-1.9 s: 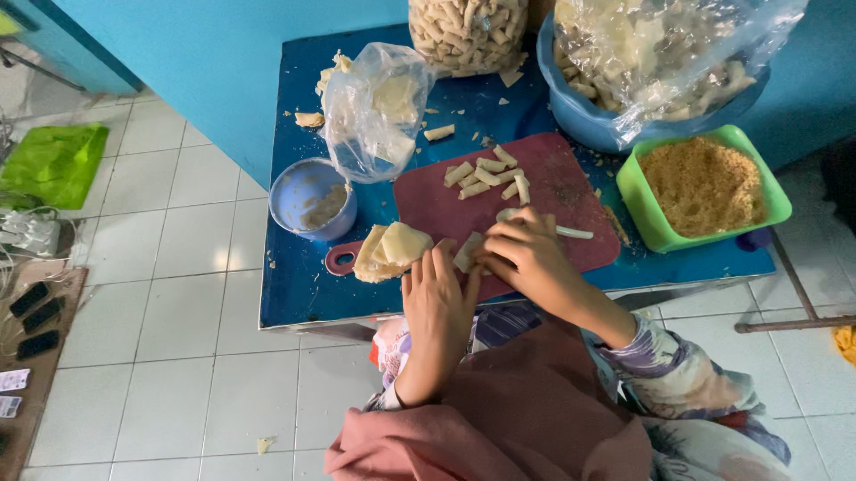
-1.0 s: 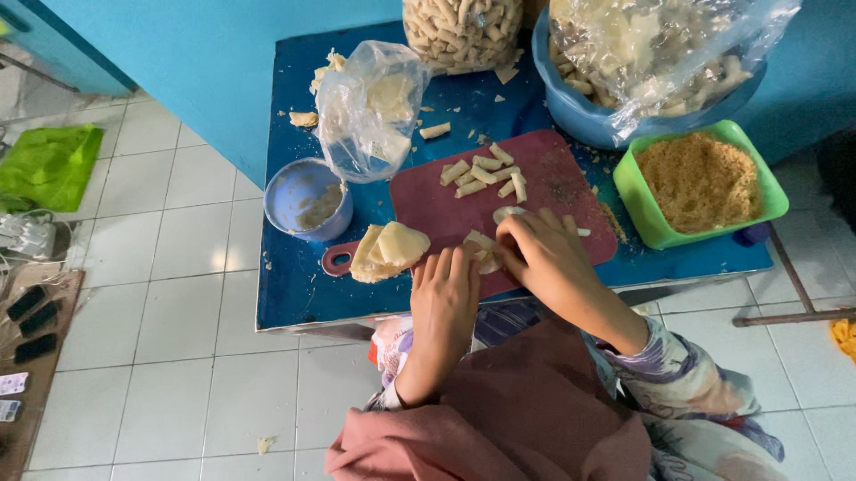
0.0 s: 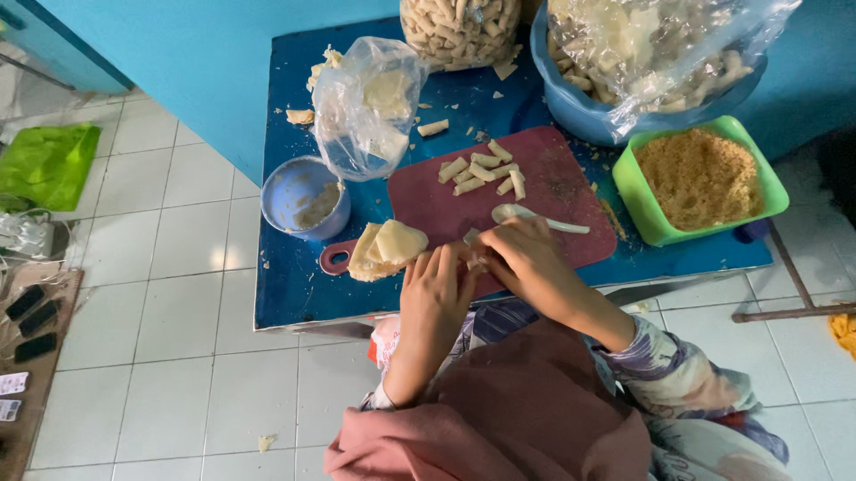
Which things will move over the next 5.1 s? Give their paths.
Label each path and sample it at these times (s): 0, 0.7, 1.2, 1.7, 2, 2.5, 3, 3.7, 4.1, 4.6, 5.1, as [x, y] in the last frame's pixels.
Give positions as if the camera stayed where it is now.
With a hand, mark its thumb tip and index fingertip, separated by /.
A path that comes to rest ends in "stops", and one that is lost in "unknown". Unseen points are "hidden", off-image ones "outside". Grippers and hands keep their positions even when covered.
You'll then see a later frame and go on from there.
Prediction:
white plastic spoon: [532, 218] [532, 218] [532, 218] [532, 218] [532, 218] [532, 218] [532, 218] [529, 219] [500, 223] [496, 216] [509, 213]
thin pastry wrapper: [473, 249] [472, 240] [471, 239] [472, 240] [465, 225] [453, 199] hidden hidden hidden hidden hidden
thin pastry wrapper: hidden hidden hidden hidden hidden [398, 236] [441, 248] [483, 253] stops
left hand: [476, 270]/[464, 255] [470, 257]/[461, 252] [464, 250]/[464, 241] [458, 255]/[463, 235] [454, 256]/[458, 215] [391, 239]/[374, 234] [439, 254]/[432, 228] [464, 262]/[468, 247] [462, 269]/[467, 251] stops
right hand: [486, 264]/[482, 242] [481, 252]/[481, 243] [485, 258]/[481, 245] [490, 242]/[482, 226] [489, 254]/[474, 225] [464, 206]/[453, 187] [452, 249]/[437, 232] [535, 226]/[533, 200] [518, 245]/[495, 229] [519, 239]/[499, 221] [541, 232]/[517, 218]

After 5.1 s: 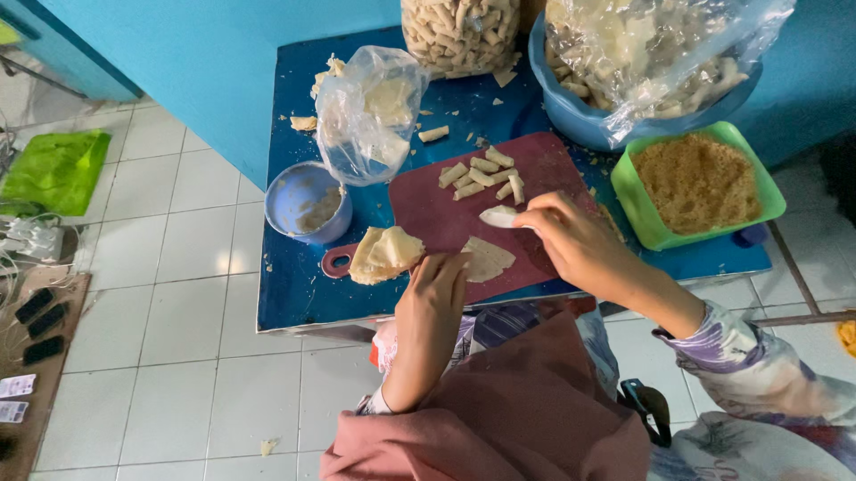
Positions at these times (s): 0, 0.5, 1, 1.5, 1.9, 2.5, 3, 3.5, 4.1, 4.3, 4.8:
white plastic spoon: [508, 218] [487, 234] [522, 221] [515, 217] stops
thin pastry wrapper: [486, 259] [482, 261] [484, 258] [483, 259] [484, 259] [471, 260] [467, 259] [484, 259] [478, 256] stops
left hand: [463, 273]/[464, 258] [465, 274]/[466, 260] [465, 275]/[467, 261] [460, 267]/[449, 242] [459, 268]/[453, 245] [459, 271]/[456, 253] [475, 276]/[455, 246] [470, 272]/[460, 253] [478, 272]/[469, 264] [480, 277]/[470, 266] [472, 260]/[468, 260]
right hand: [541, 236]/[518, 223] [514, 254]/[498, 239] [558, 254]/[545, 241] [667, 216]/[667, 205] [685, 194]/[683, 187] [479, 271]/[479, 261] [475, 272]/[475, 262] [506, 257]/[513, 244] [491, 268]/[491, 255] [496, 280]/[484, 267] [490, 266]/[487, 258]

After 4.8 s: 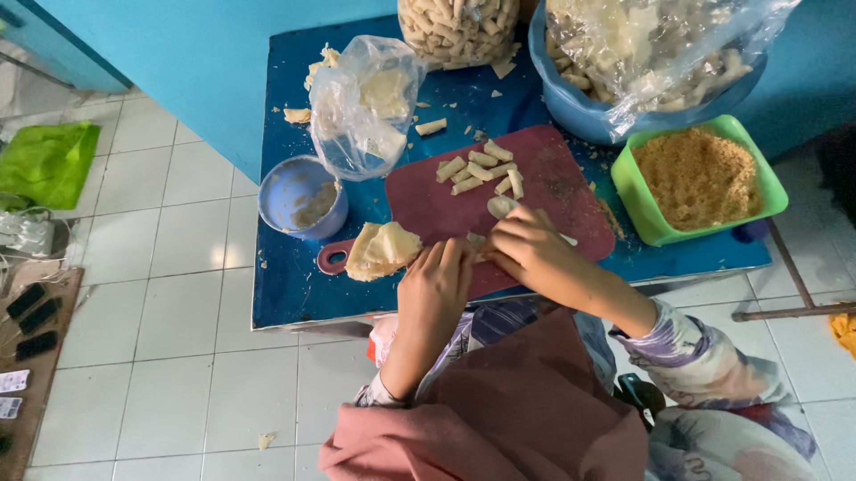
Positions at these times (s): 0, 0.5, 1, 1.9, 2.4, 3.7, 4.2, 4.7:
thin pastry wrapper: [476, 244] [475, 242] [471, 238] [452, 188] [438, 182] stops
thin pastry wrapper: hidden hidden hidden [395, 238] [461, 236] [495, 248] stops
left hand: [470, 255]/[466, 255] [471, 261]/[468, 243] [466, 257]/[466, 243] [387, 241]/[377, 232] [464, 245]/[457, 223] [477, 280]/[490, 248] stops
right hand: [488, 261]/[485, 253] [490, 265]/[483, 250] [495, 251]/[485, 234] [468, 191]/[456, 165] [480, 239]/[472, 226] [539, 237]/[494, 223] [532, 240]/[494, 219] [536, 227]/[525, 214]

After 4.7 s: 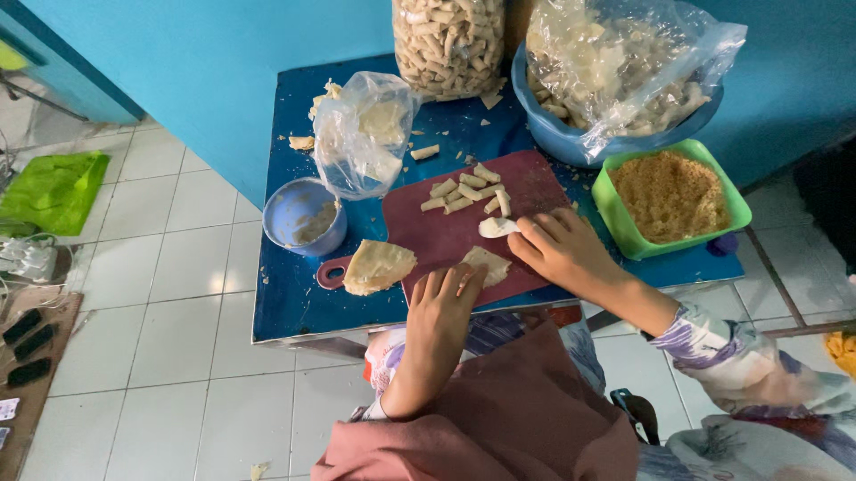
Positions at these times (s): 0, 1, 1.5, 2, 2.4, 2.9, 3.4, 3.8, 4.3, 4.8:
thin pastry wrapper: [486, 266] [481, 269] [480, 269] [468, 267] [473, 267] [481, 265] [482, 258] [483, 261] [481, 257] [480, 252]
left hand: [466, 300]/[481, 266] [461, 277]/[451, 266] [464, 277]/[451, 269] [463, 280]/[446, 273] [458, 276]/[447, 268] [470, 271]/[456, 264] [479, 275]/[480, 268] [481, 270]/[468, 264] [473, 277]/[469, 268] [474, 262]/[471, 260]
right hand: [528, 248]/[516, 235] [652, 226]/[660, 226] [609, 213]/[612, 211] [480, 280]/[473, 266] [485, 263]/[487, 253] [497, 264]/[507, 254] [490, 266]/[493, 250] [495, 278]/[489, 266] [489, 287]/[490, 266] [492, 271]/[489, 255]

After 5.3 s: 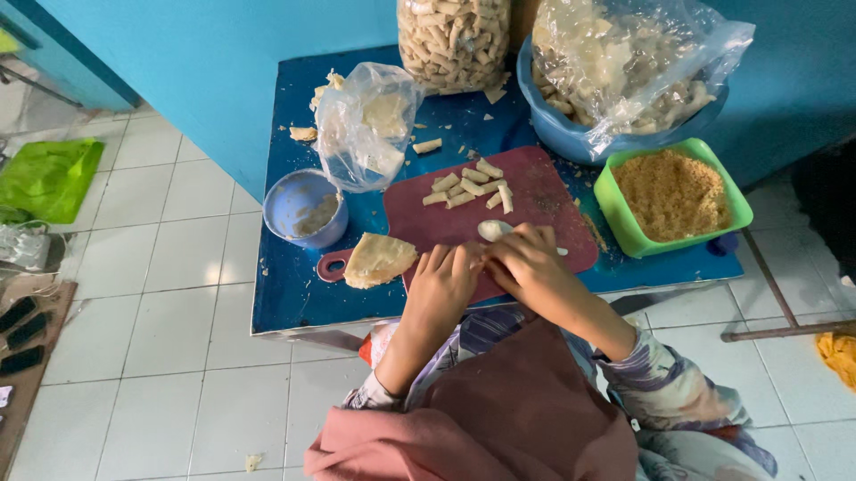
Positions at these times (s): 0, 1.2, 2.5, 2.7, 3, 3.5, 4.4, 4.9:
white plastic spoon: [500, 231] [500, 231] [500, 231] [500, 231] [500, 231] [500, 231] [493, 236] [510, 214]
thin pastry wrapper: hidden [391, 251] [390, 252] [386, 252] [360, 241] [274, 240] [474, 264] [477, 260]
left hand: [478, 267]/[474, 256] [392, 265]/[380, 254] [382, 260]/[374, 246] [384, 248]/[372, 236] [352, 237]/[336, 228] [248, 231]/[232, 230] [480, 300]/[481, 273] [484, 302]/[483, 276]
right hand: [490, 271]/[483, 252] [469, 199]/[461, 179] [423, 269]/[402, 248] [422, 268]/[400, 249] [422, 271]/[399, 250] [419, 272]/[398, 254] [516, 259]/[484, 245] [529, 239]/[516, 225]

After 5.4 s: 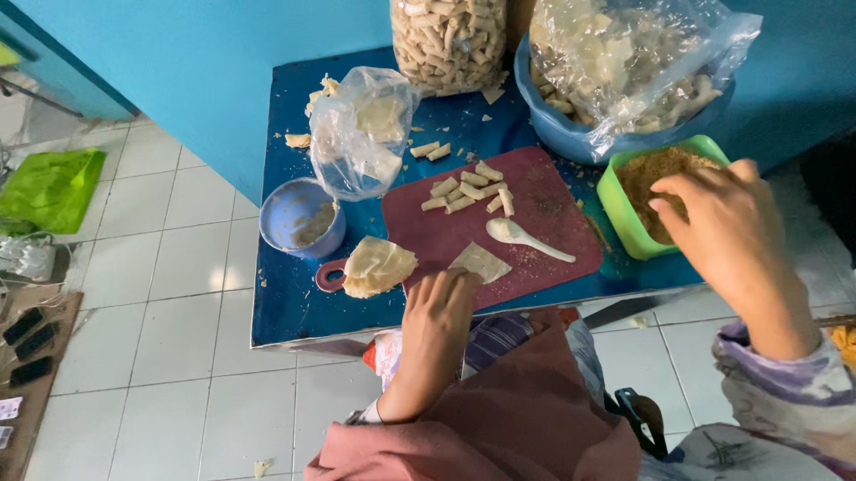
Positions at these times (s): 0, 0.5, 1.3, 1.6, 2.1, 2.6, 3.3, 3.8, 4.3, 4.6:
left hand: [469, 296]/[471, 276] [465, 274]/[451, 266] [475, 284]/[449, 256] [470, 283]/[448, 256] [466, 277]/[459, 265] [474, 281]/[469, 269] [465, 277]/[458, 274] [468, 270]/[461, 260] [466, 272]/[463, 263] [457, 280]/[459, 247]
right hand: [654, 207]/[661, 197] [665, 203]/[666, 204] [481, 283]/[470, 269] [478, 279]/[476, 265] [505, 268]/[509, 258] [483, 277]/[483, 260] [485, 286]/[478, 270] [485, 272]/[477, 258] stops

